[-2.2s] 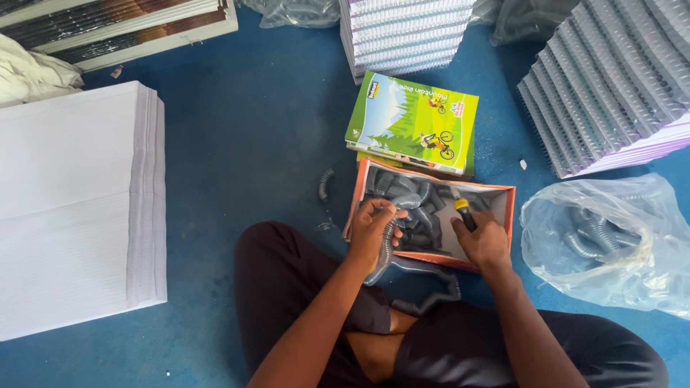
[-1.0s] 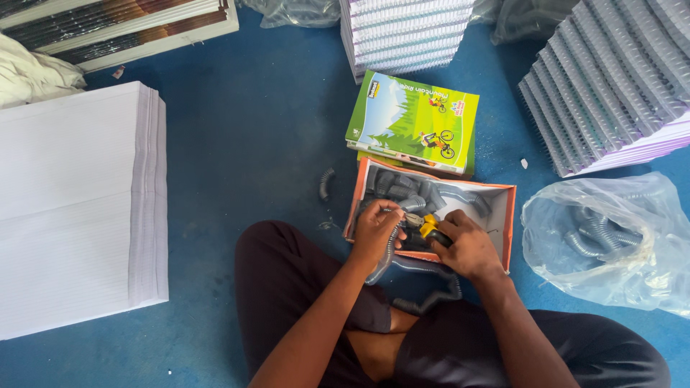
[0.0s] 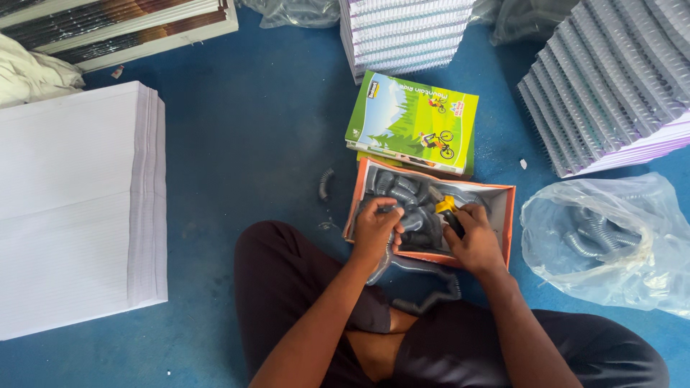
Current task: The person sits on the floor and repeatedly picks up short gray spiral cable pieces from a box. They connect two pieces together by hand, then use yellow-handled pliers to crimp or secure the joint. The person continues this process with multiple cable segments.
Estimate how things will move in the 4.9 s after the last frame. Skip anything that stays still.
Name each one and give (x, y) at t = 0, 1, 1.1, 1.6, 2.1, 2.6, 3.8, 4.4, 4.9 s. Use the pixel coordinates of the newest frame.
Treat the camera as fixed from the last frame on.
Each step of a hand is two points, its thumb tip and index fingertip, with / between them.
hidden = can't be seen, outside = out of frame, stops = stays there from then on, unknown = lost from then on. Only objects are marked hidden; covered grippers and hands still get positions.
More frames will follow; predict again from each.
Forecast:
yellow-handled pliers: (447, 208) (405, 205) stops
gray spiral binding coil: (388, 244) (387, 244) (392, 246) (398, 251) (406, 236) (407, 225) (413, 227) stops
left hand: (401, 213)/(398, 205) (373, 193)/(390, 194) (378, 193)/(393, 189) (392, 197)/(401, 189) (416, 220)/(419, 236) (424, 232)/(415, 214) (414, 228)/(418, 223) (419, 236)/(417, 230) (421, 234)/(420, 227)
right hand: (445, 228)/(452, 212) (418, 230)/(423, 208) (411, 237)/(417, 215) (409, 257)/(406, 239) (435, 229)/(434, 221) (425, 237)/(425, 227) (438, 231)/(432, 229) (421, 247)/(418, 225) (427, 242)/(426, 226)

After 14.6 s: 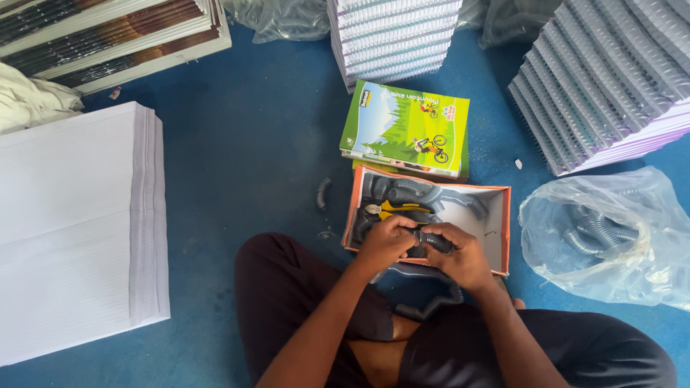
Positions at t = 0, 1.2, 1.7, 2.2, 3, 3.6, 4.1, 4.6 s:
gray spiral binding coil: (420, 237) (424, 236) (421, 241) (422, 240) (419, 245) (418, 238) (389, 245) (383, 243)
left hand: (413, 240)/(414, 227) (411, 242)/(416, 226) (417, 243)/(416, 225) (416, 243)/(417, 228) (412, 244)/(412, 221) (414, 243)/(414, 231) (403, 229)/(407, 227) (385, 217)/(387, 215)
right hand: (425, 249)/(425, 230) (432, 246)/(429, 228) (423, 255)/(418, 232) (423, 250)/(423, 232) (412, 257)/(412, 236) (427, 248)/(424, 231) (433, 216)/(429, 204) (409, 236)/(407, 214)

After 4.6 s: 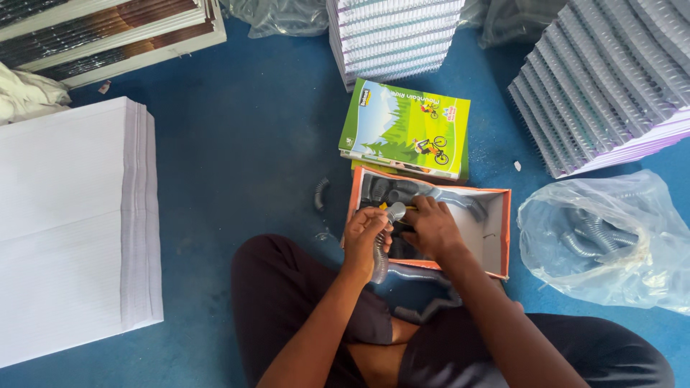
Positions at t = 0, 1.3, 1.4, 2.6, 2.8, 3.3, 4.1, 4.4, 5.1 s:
yellow-handled pliers: (399, 210) (427, 230) (427, 231) (416, 214) (408, 217) (413, 214) stops
gray spiral binding coil: (381, 244) (381, 243) (381, 244) (381, 252) (381, 254) (398, 252) (412, 227) stops
left hand: (383, 217)/(385, 215) (389, 217)/(391, 213) (389, 218)/(392, 215) (380, 206)/(389, 206) (374, 204)/(389, 204) (399, 207)/(411, 201) (418, 235)/(418, 227) (419, 236)/(419, 229) (420, 240)/(418, 231)
right hand: (406, 237)/(404, 215) (434, 251)/(434, 231) (432, 252)/(432, 233) (422, 242)/(423, 217) (418, 239)/(419, 215) (410, 254)/(412, 243) (429, 240)/(427, 231) stops

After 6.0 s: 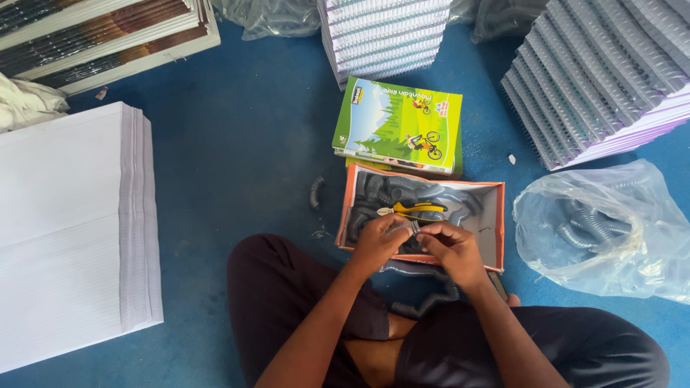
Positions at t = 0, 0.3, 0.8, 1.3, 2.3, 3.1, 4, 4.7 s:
right hand: (423, 239)/(419, 233) (418, 252)/(420, 218) (424, 241)/(422, 224) (418, 251)/(416, 223) (418, 251)/(414, 225) (421, 243)/(420, 224) (421, 242)/(419, 224) (419, 247)/(418, 229)

